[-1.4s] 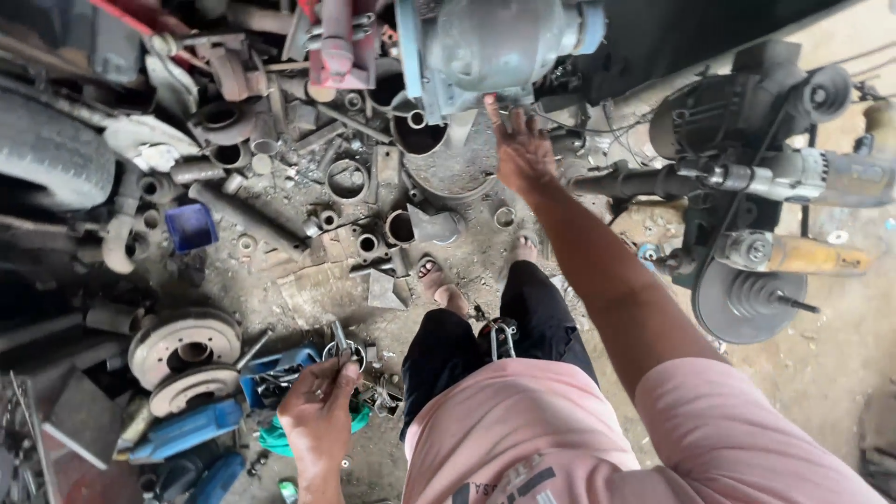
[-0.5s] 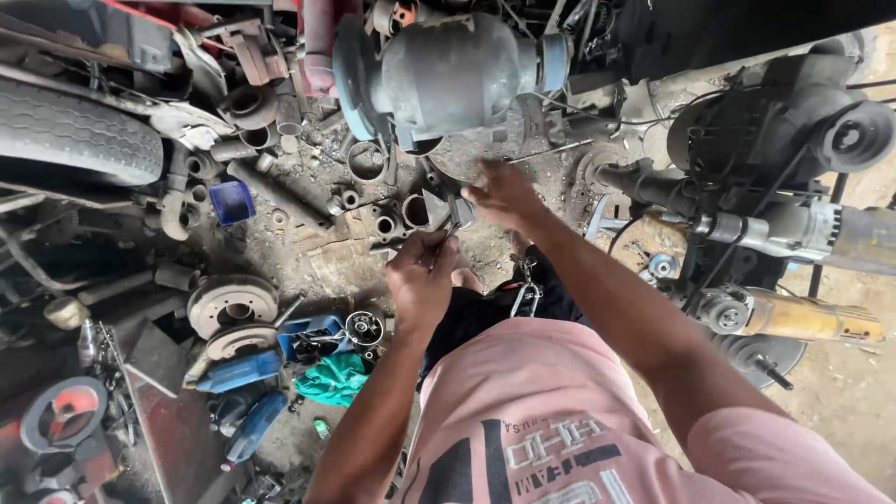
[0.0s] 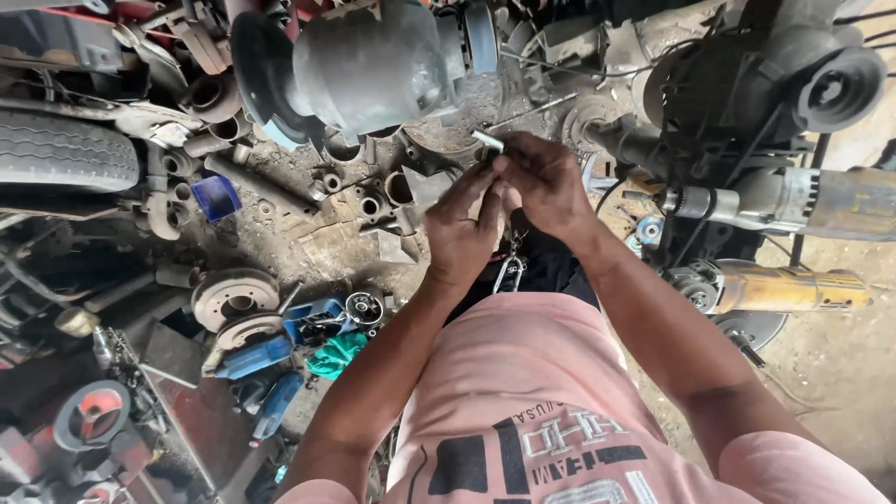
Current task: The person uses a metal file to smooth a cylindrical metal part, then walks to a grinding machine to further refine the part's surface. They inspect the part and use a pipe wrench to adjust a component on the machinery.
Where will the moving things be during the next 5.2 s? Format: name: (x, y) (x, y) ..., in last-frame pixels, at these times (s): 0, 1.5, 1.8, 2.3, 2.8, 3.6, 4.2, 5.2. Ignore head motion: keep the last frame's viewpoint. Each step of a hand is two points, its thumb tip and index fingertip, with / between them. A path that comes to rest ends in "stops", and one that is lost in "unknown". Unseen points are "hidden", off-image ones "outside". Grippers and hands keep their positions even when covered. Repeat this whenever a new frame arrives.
small forked metal bracket: (487, 144) (508, 82) (510, 78) (509, 73) (507, 69) (491, 82) stops
left hand: (494, 182)/(495, 167) (504, 117)/(495, 96) (504, 109)/(495, 84) (508, 109)/(502, 90) (506, 105)/(499, 88) (479, 107)/(473, 90) (482, 113)/(474, 99) (476, 115)/(467, 99)
right hand: (486, 160)/(485, 159) (502, 96)/(505, 81) (501, 93)/(504, 87) (500, 83)/(505, 81) (495, 82)/(503, 83) (474, 91)/(483, 84) (482, 98)/(488, 93) (497, 84)/(504, 74)

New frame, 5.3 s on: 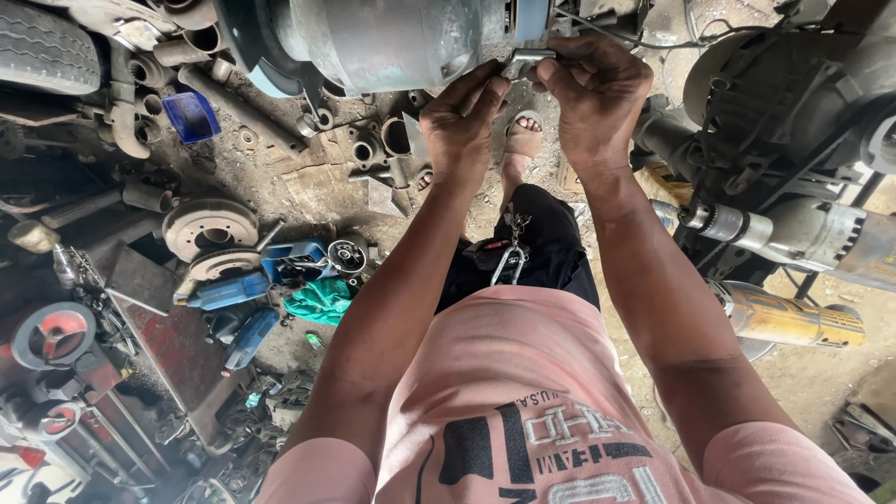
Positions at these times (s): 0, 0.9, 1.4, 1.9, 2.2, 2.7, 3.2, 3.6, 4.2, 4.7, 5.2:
small forked metal bracket: (528, 57) (527, 53) (526, 52) (525, 53) (523, 53) (522, 55) (522, 55) (520, 56) (517, 58) (518, 57) (511, 77)
left hand: (504, 87)/(496, 63) (507, 82)/(496, 63) (506, 83)/(495, 65) (505, 83)/(496, 65) (504, 84)/(495, 66) (502, 85)/(493, 69) (502, 87)/(492, 72) (498, 90)/(489, 75) (498, 89)/(488, 78) (495, 88)/(489, 80) (488, 101)/(485, 102)
right hand: (535, 59)/(551, 49) (537, 53)/(553, 45) (540, 51)/(554, 46) (540, 48)/(555, 47) (539, 46)/(553, 46) (539, 48)/(553, 46) (539, 43)/(553, 41) (538, 48)/(546, 43) (543, 55)/(543, 45) (542, 50)/(546, 46) (539, 70)/(534, 68)

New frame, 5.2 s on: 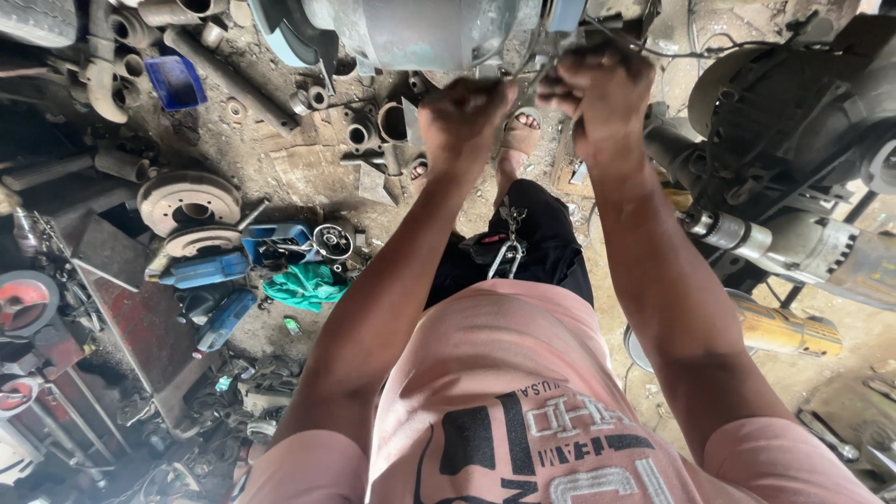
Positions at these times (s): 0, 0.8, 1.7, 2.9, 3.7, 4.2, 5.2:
small forked metal bracket: (539, 67) (546, 295) (577, 344) (566, 116) (583, 47) (585, 57) (543, 90)
left hand: (513, 90)/(510, 91) (509, 299)/(496, 272) (537, 343)/(539, 346) (543, 142)/(550, 126) (572, 87)/(568, 61) (572, 89)/(570, 87) (536, 95)/(534, 71)
right hand: (567, 63)/(564, 61) (571, 325)/(605, 302) (590, 351)/(623, 338) (578, 119)/(586, 106) (586, 35)/(604, 12) (591, 38)/(592, 27) (545, 107)/(550, 88)

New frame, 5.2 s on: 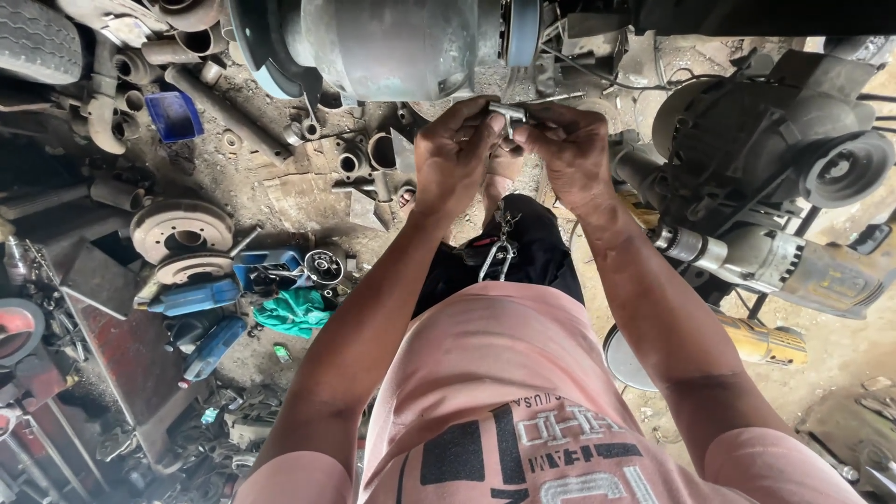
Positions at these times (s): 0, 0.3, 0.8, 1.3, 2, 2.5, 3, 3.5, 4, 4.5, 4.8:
small forked metal bracket: (508, 116) (521, 106) (526, 87) (521, 78) stops
left hand: (502, 120)/(499, 99) (508, 110)/(510, 101) (510, 96)/(511, 83) (508, 92)/(508, 80) (506, 90)/(506, 79) (505, 91)/(504, 79) (505, 92)/(502, 71) (506, 91)/(502, 71) (506, 89)/(507, 75) stops
right hand: (510, 131)/(514, 114) (526, 118)/(529, 103) (536, 95)/(539, 78) (535, 80)/(538, 67) (532, 81)/(536, 67) (530, 80)/(534, 65) (526, 82)/(531, 65) (524, 79)/(532, 64) (525, 79)/(528, 69) stops

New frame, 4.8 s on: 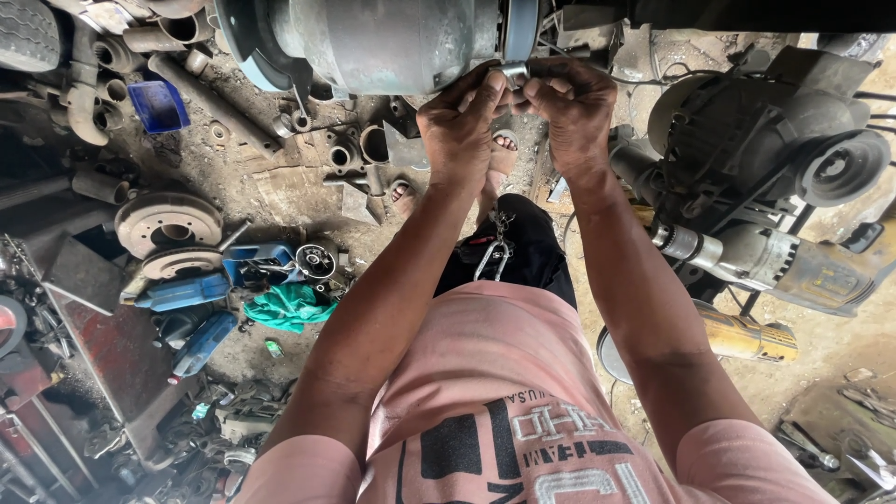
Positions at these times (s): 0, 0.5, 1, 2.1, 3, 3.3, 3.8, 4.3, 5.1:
small forked metal bracket: (514, 71) (516, 74) (518, 78) (522, 79) (523, 77) (522, 78) (519, 75) (516, 94) (440, 460)
left hand: (501, 86)/(501, 74) (501, 78)/(505, 75) (499, 76)/(506, 79) (501, 71)/(509, 84) (501, 65)/(509, 78) (500, 65)/(510, 78) (503, 65)/(508, 81) (498, 86)/(507, 95) (423, 478)/(438, 460)
right hand: (521, 80)/(524, 73) (525, 81)/(527, 75) (525, 88)/(529, 85) (537, 93)/(536, 97) (537, 91)/(544, 108) (536, 84)/(541, 102) (533, 77)/(540, 93) (534, 97)/(538, 108) (440, 453)/(467, 438)

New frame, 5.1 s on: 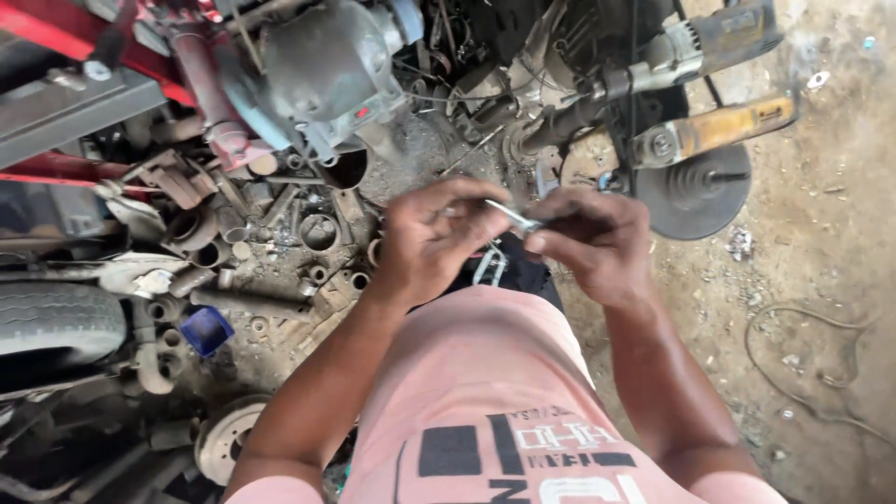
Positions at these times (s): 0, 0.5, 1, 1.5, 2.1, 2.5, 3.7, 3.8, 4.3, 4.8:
small forked metal bracket: (518, 220) (711, 443) outside outside outside outside outside outside outside outside
left hand: (505, 216)/(506, 191) (373, 114)/(377, 143) (376, 112)/(367, 135) outside outside outside outside outside outside outside
right hand: (522, 237)/(533, 208) (701, 453)/(703, 456) outside outside outside outside outside outside outside outside

